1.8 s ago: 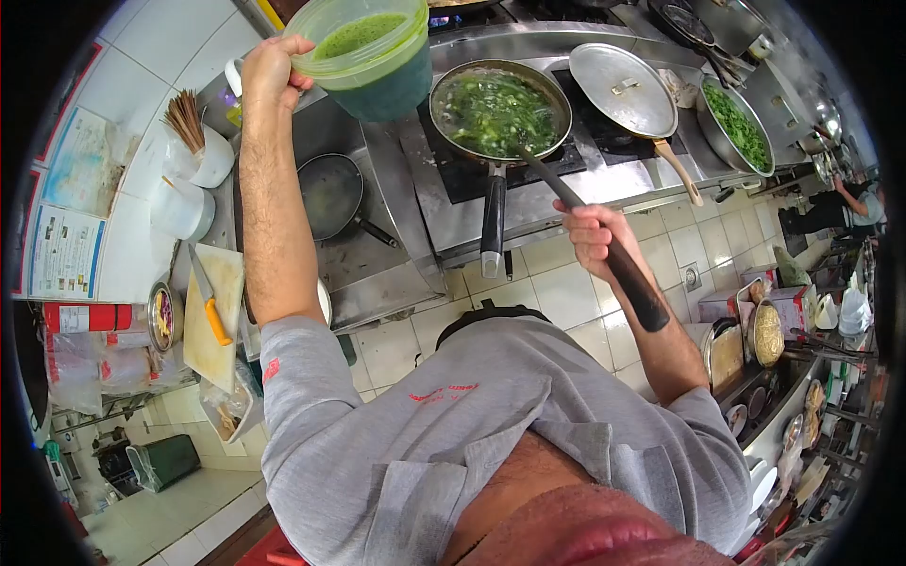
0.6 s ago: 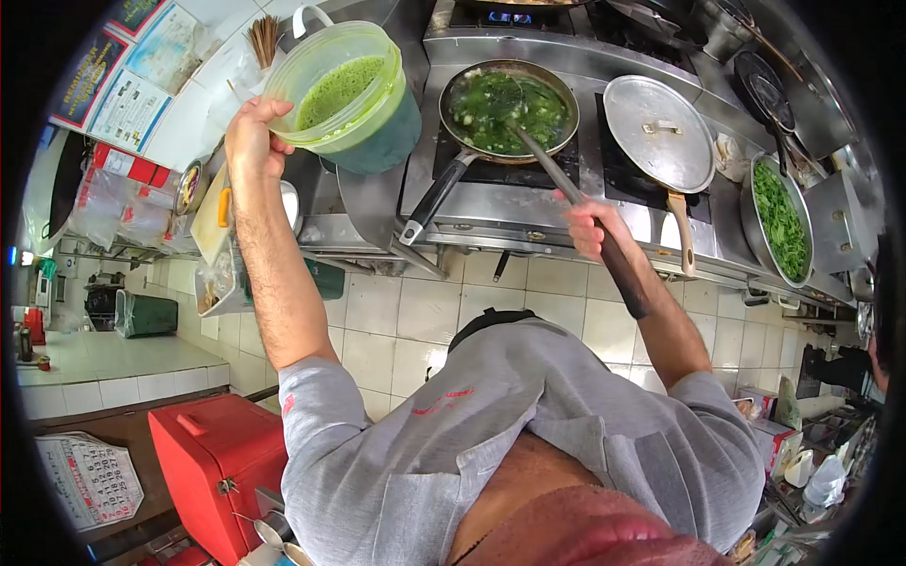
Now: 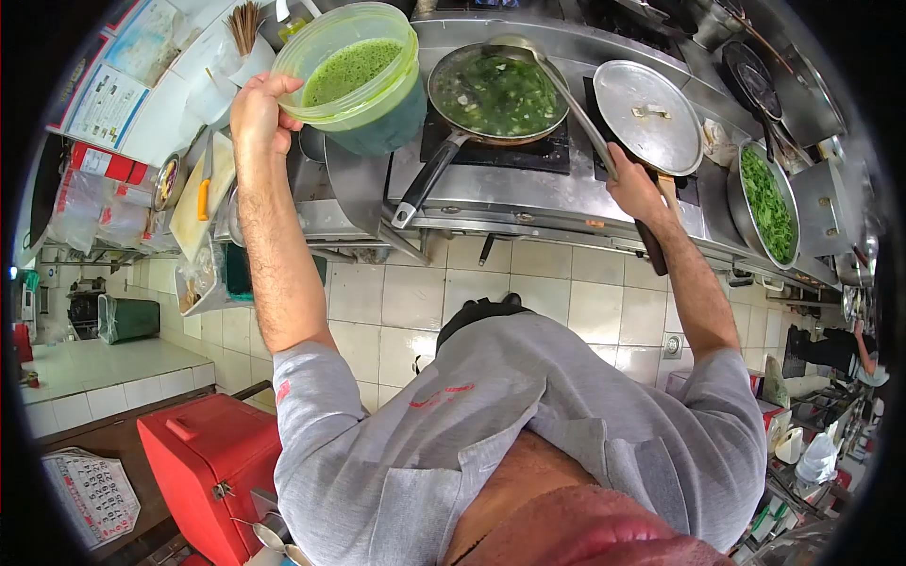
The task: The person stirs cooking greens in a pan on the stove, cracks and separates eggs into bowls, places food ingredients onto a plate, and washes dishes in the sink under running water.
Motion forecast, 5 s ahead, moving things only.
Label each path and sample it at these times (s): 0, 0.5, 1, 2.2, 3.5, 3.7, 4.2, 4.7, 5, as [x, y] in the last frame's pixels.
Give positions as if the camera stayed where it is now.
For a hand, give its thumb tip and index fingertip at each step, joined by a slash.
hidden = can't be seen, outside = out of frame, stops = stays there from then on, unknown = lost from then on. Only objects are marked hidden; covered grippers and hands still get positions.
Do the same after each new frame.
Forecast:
green plastic container of green puree: [354, 79] [373, 81] [432, 53] [442, 78] [582, 448] [589, 471] outside outside outside
long steel ladle with dark handle: [587, 127] [581, 189] [631, 108] [641, 144] [638, 118] [624, 105] hidden hidden hidden
left hand: [295, 77]/[286, 75] [316, 72]/[310, 68] [385, 31]/[380, 31] [355, 67]/[360, 68] [587, 487]/[567, 494] [599, 504]/[574, 513] outside outside outside
right hand: [611, 182]/[611, 150] [585, 198]/[567, 190] [650, 173]/[639, 141] [655, 157]/[633, 149] [659, 139]/[637, 131] [651, 133]/[627, 98] [599, 128]/[587, 128] [577, 130]/[572, 127] [579, 150]/[578, 147]

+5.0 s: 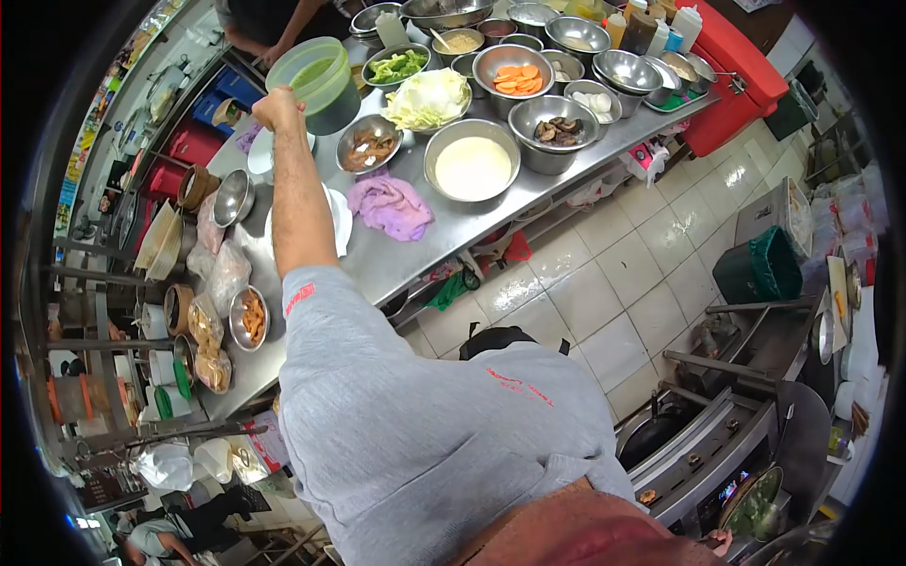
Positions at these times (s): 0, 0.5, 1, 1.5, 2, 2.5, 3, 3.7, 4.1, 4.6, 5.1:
long steel ladle with dark handle: hidden hidden hidden [723, 544] [732, 529] [753, 521] [735, 523] [767, 492] [762, 507] [724, 536] [767, 491]
left hand: [287, 90]/[285, 92] [302, 97]/[296, 104] [317, 117]/[303, 115] [380, 25]/[358, 24] [777, 388]/[786, 375] [784, 436]/[795, 428] [782, 432]/[785, 419] [777, 434]/[781, 423] stops
right hand: [733, 520]/[730, 520] [733, 520]/[728, 522] [725, 533]/[719, 534] [705, 543]/[711, 546] [739, 526]/[740, 524] [737, 518]/[738, 520] [726, 515]/[721, 521] [768, 488]/[770, 485] [754, 491]/[752, 497] [706, 531]/[716, 539] [766, 488]/[766, 486]

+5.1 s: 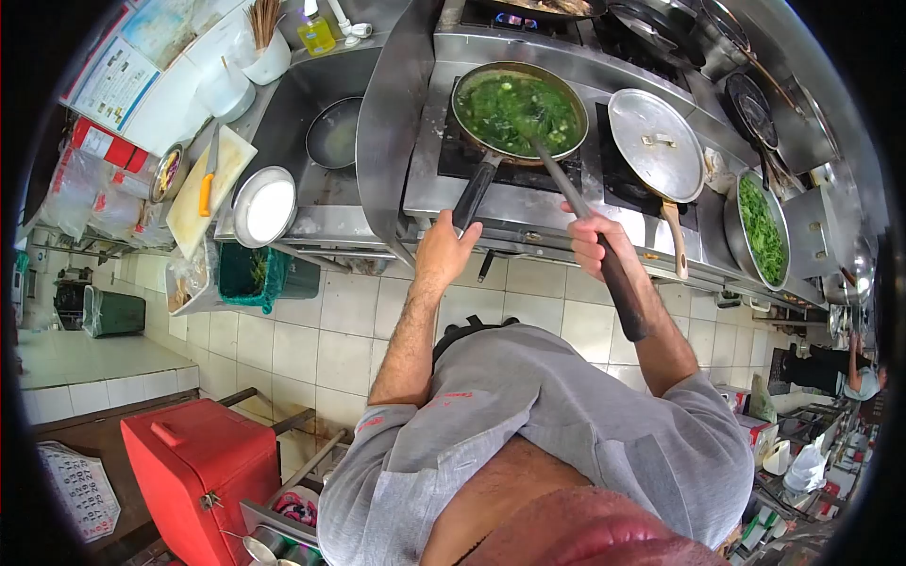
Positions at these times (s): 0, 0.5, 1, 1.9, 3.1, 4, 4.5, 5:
long steel ladle with dark handle: [576, 202] [602, 160] [594, 202] [577, 166] [569, 194] [583, 159] [502, 190] [546, 155]
steel bowl of white starch: [265, 207] [265, 207] [265, 207] [265, 207] [265, 207] [263, 207] [213, 201] [170, 199]
left hand: [478, 226]/[455, 224] [478, 227]/[455, 221] [479, 229]/[455, 219] [477, 230]/[455, 200] [469, 232]/[455, 210] [261, 226]/[263, 239] [215, 228]/[208, 217] [184, 213]/[180, 218]
right hand: [582, 222]/[568, 207] [628, 215]/[625, 174] [587, 206]/[579, 202] [583, 207]/[586, 189] [567, 207]/[563, 201] [596, 213]/[598, 176] [517, 204]/[496, 193] [537, 225]/[554, 190]

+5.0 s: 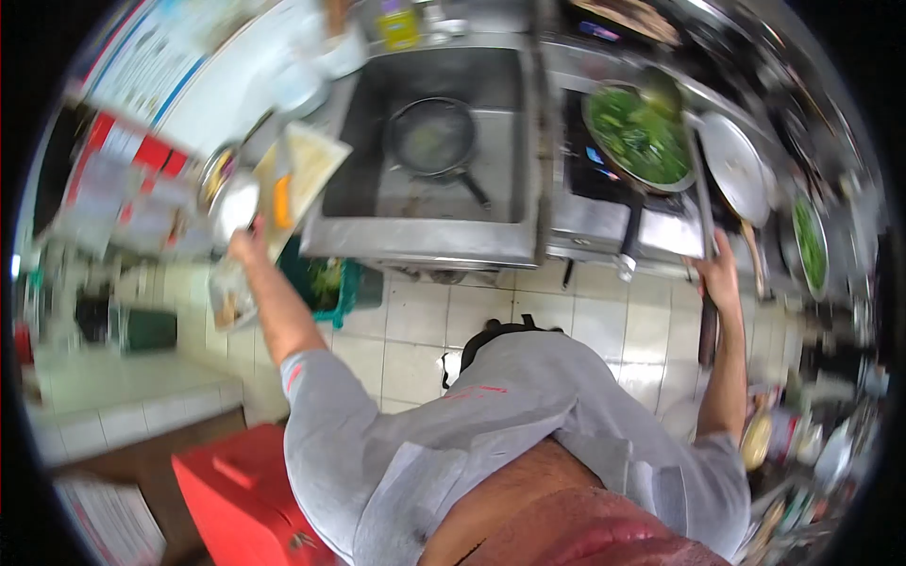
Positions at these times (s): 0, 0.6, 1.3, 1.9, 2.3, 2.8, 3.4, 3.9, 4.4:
long steel ladle with dark handle: [702, 198] [680, 237] [712, 214] [701, 226] [711, 206] [699, 219] [717, 215] [726, 233] [712, 207]
steel bowl of white starch: [234, 207] [260, 202] [276, 191] stops
left hand: [253, 222]/[247, 228] [279, 216]/[265, 221] [651, 261]/[626, 217] [642, 263]/[622, 219] [641, 262]/[620, 221] [639, 262]/[618, 221] [654, 189]/[656, 154] [657, 164]/[666, 145] [717, 122]/[755, 155]
right hand: [697, 260]/[704, 229] [675, 237]/[670, 229] [713, 263]/[710, 234] [700, 229]/[686, 217] [711, 263]/[705, 236] [696, 254]/[695, 237] [710, 281]/[708, 251] [726, 298]/[720, 269] [705, 256]/[708, 230]

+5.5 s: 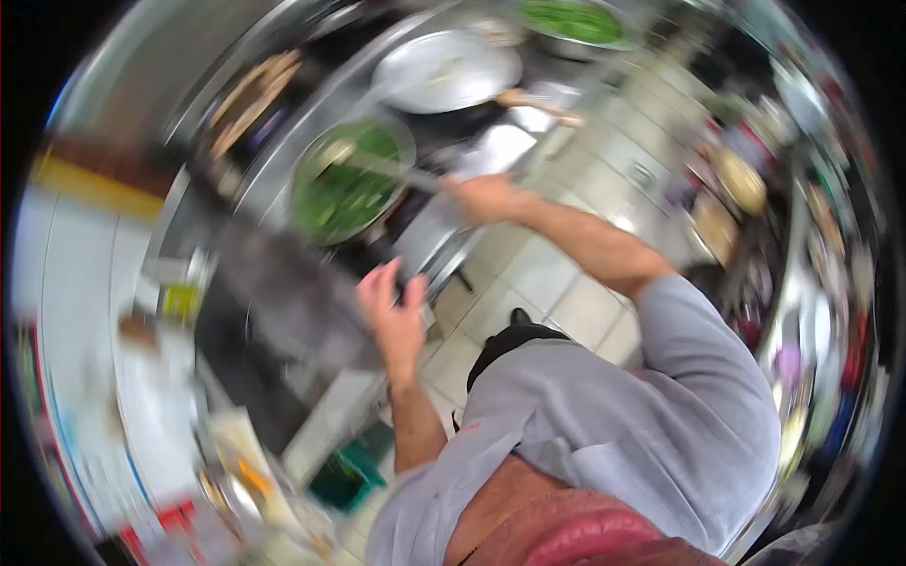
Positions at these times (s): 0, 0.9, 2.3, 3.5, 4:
translucent squeeze bottle: hidden [819, 483] [810, 494] [812, 343] [806, 339]
left hand: [419, 280]/[397, 262] [719, 190]/[708, 178] [785, 378]/[791, 377] [796, 356]/[801, 335] [794, 353]/[798, 331]
right hand: [466, 210]/[454, 186] [821, 386]/[831, 381] [822, 502]/[818, 511] [781, 512]/[781, 519] [774, 512]/[774, 522]

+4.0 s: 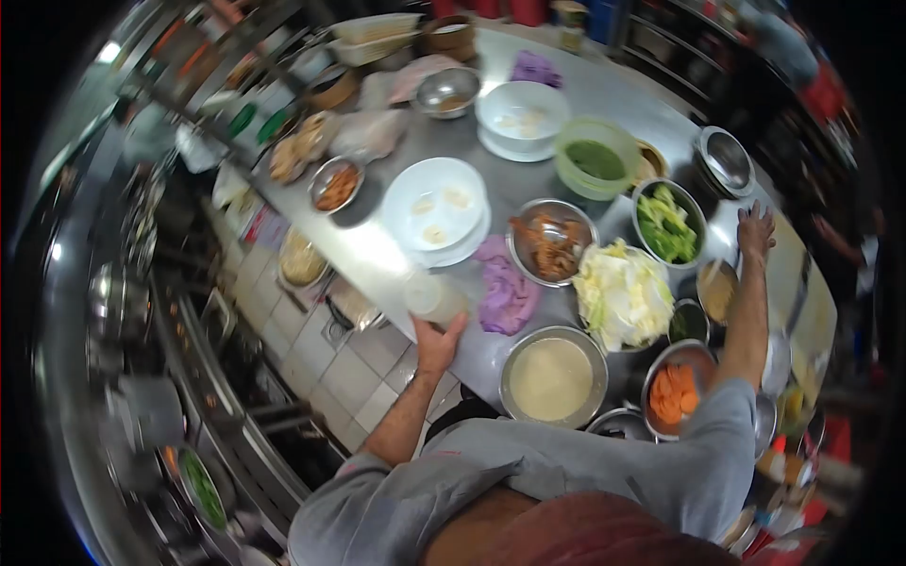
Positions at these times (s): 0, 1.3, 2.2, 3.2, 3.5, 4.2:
translucent squeeze bottle: [435, 300] [441, 300] [441, 300] [428, 215] [408, 193] [420, 217]
small steel mixing bowl: [726, 157] [732, 140] [378, 259] [375, 209] stops
left hand: [462, 316]/[430, 294] [384, 288]/[387, 276] [316, 224]/[326, 228] [368, 235]/[378, 191] [363, 228]/[376, 182] [336, 44]/[337, 41]
right hand: [739, 213]/[754, 204] [757, 133]/[752, 126] [352, 297]/[349, 288] [378, 209]/[375, 190] [327, 201]/[365, 175] [354, 184]/[385, 175]

